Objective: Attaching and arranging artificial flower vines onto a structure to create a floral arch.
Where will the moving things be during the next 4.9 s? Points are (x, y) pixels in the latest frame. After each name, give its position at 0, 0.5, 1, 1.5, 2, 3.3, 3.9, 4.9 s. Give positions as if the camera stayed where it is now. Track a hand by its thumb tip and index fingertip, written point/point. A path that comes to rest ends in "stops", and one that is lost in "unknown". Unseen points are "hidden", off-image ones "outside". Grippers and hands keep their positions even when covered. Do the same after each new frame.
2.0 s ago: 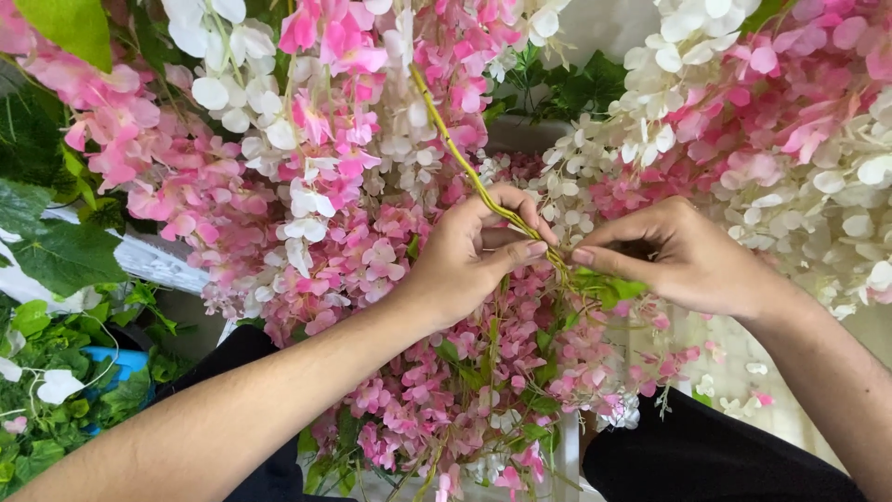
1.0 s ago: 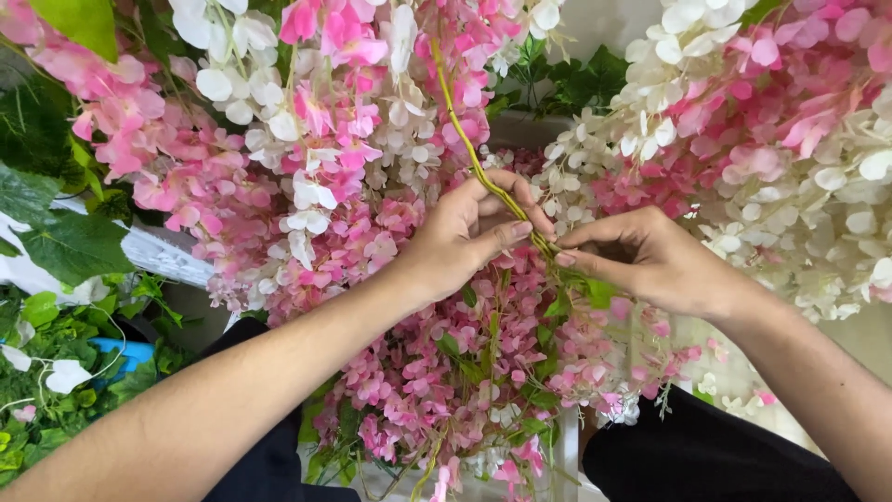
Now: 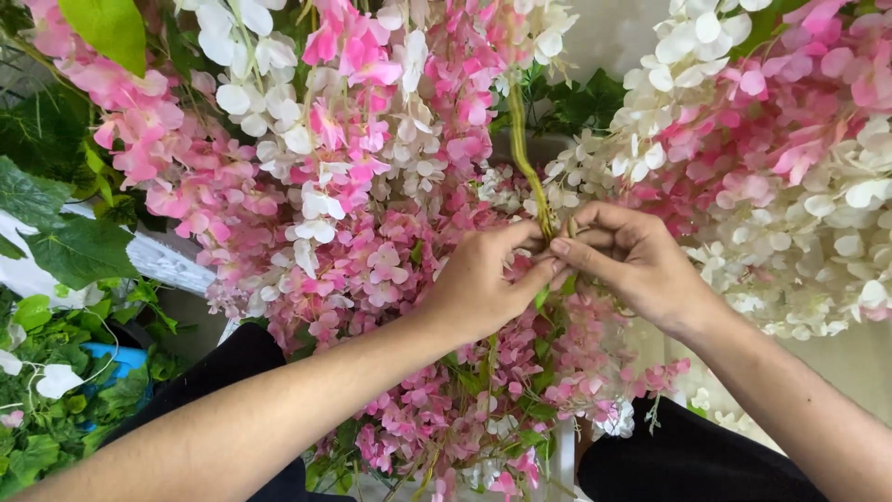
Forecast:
pink and white wisteria vine with green stem: (557, 279) (556, 291) (552, 283) (544, 283) (541, 285) (520, 292) (520, 290) (526, 281)
left hand: (556, 271)/(560, 259) (546, 276)/(542, 267) (539, 257)/(535, 260) (519, 253)/(510, 277) (526, 253)/(535, 263) (512, 263)/(515, 260) (514, 262)/(518, 261) (517, 256)/(522, 253)
right hand: (565, 245)/(565, 243) (561, 257)/(553, 259) (561, 244)/(559, 239) (559, 255)/(532, 255) (547, 267)/(540, 238) (529, 271)/(521, 248) (531, 263)/(517, 239) (533, 244)/(524, 221)

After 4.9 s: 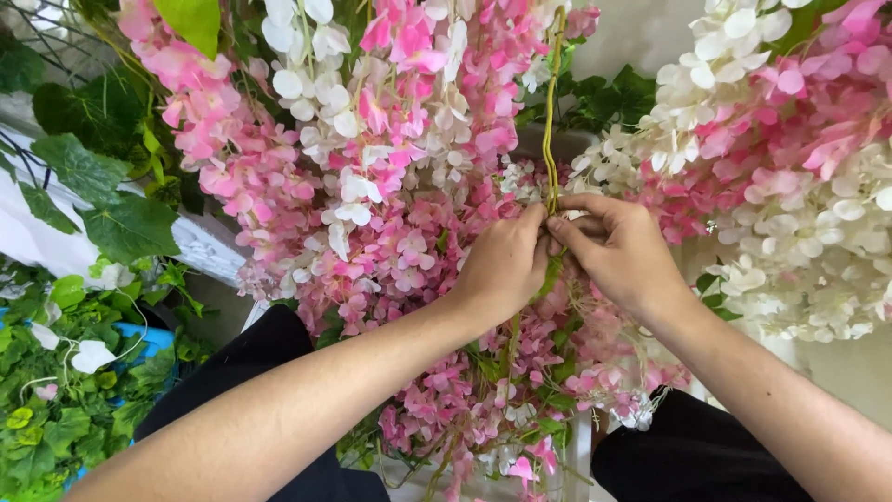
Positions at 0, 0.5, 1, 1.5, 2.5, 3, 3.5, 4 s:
pink and white wisteria vine with green stem: (553, 268) (558, 258) (558, 261) (592, 254) (558, 242) (583, 236) (702, 97) outside
left hand: (546, 243)/(551, 241) (548, 247)/(559, 237) (566, 249)/(567, 235) (581, 237)/(596, 215) (536, 187)/(561, 120) (523, 231)/(559, 174) (560, 253)/(578, 173) (583, 243)/(590, 211)
right hand: (563, 231)/(554, 209) (550, 234)/(560, 208) (558, 210)/(559, 200) (577, 202)/(569, 179) (550, 258)/(542, 253) (576, 192)/(564, 185) outside unknown

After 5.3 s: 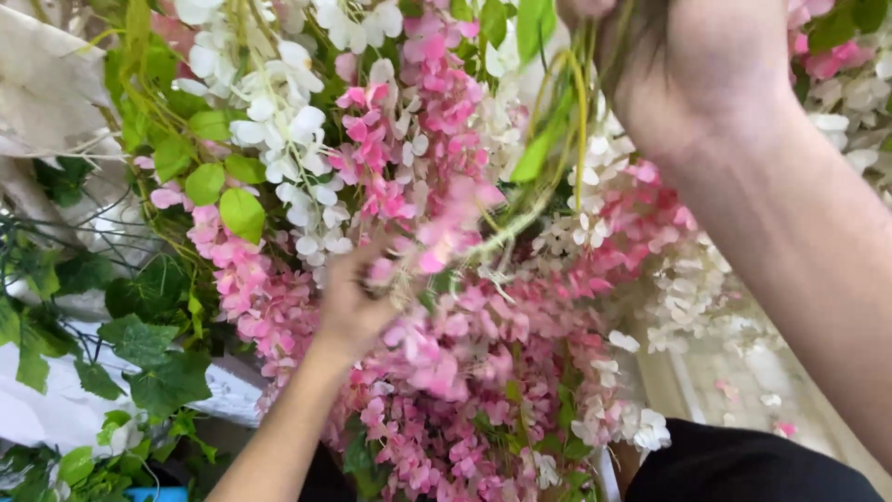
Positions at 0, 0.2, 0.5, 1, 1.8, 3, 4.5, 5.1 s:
pink and white wisteria vine with green stem: (523, 195) (528, 187) (545, 173) (562, 86) outside (621, 30) (602, 168) (605, 168)
left hand: (429, 287)/(421, 253) (438, 307)/(428, 247) (500, 304)/(471, 233) (496, 296)/(459, 225) (486, 295)/(471, 230) (484, 303)/(486, 254) (544, 273)/(512, 238) (637, 303)/(630, 261)

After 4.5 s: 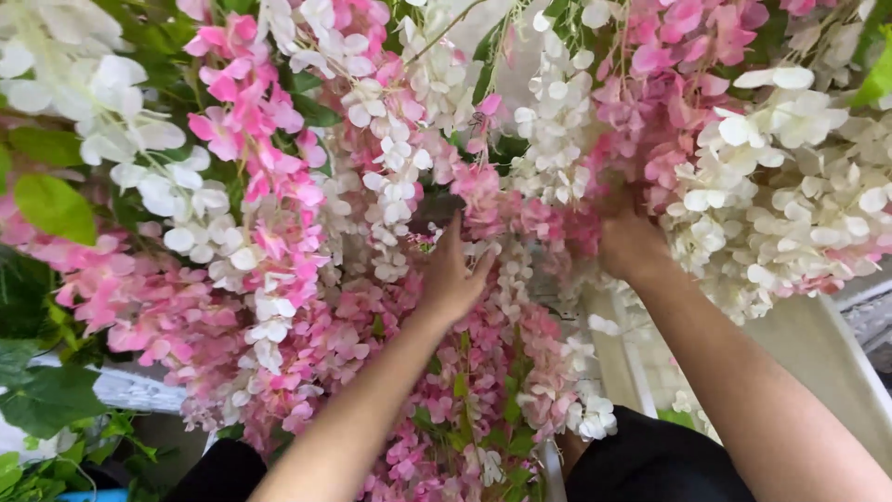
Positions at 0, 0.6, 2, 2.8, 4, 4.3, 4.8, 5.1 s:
pink and white wisteria vine with green stem: (557, 139) (560, 140) (526, 129) (555, 110) (476, 121) (494, 115) stops
cluster of pink and white wisteria strands: (334, 139) (334, 139) (334, 139) (351, 127) (322, 113) (315, 118) (326, 115) (339, 119)
left hand: (493, 261)/(459, 222) (594, 292)/(588, 246) (572, 293)/(558, 271) (468, 145)/(476, 84) (400, 145)/(403, 137) (379, 159)/(373, 150) (441, 140)/(417, 90) (437, 145)/(430, 104)
right hand: (600, 251)/(606, 241) (546, 229)/(545, 201) (507, 248)/(507, 237) (612, 247)/(609, 226) (428, 115)/(427, 134) (473, 112)/(465, 127) (449, 144)/(450, 126) (456, 128)/(462, 107)

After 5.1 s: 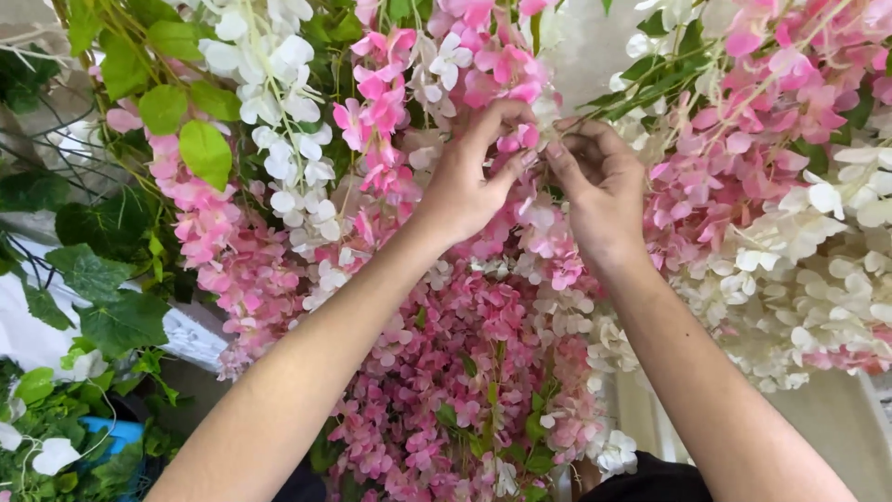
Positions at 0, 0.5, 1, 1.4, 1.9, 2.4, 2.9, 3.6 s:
pink and white wisteria vine with green stem: (585, 139) (638, 162) (635, 165) (616, 131) (673, 161) (638, 167) (703, 173) (628, 180)
cluster of pink and white wisteria strands: (439, 119) (393, 123) (398, 129) (415, 128) (361, 136) (371, 154) (354, 134) (374, 155)
left hand: (529, 157)/(535, 119) (430, 137)/(442, 97) (468, 168)/(478, 124) (523, 198)/(535, 167) (439, 231)/(444, 206) (442, 255)/(444, 231) (382, 270)/(394, 242) (599, 408)/(585, 362)
right hand: (550, 145)/(559, 127) (634, 155)/(637, 137) (572, 228)/(572, 240) (518, 226)/(513, 196) (622, 236)/(631, 225) (569, 265)/(575, 237) (724, 255)/(716, 212) (588, 341)/(593, 307)

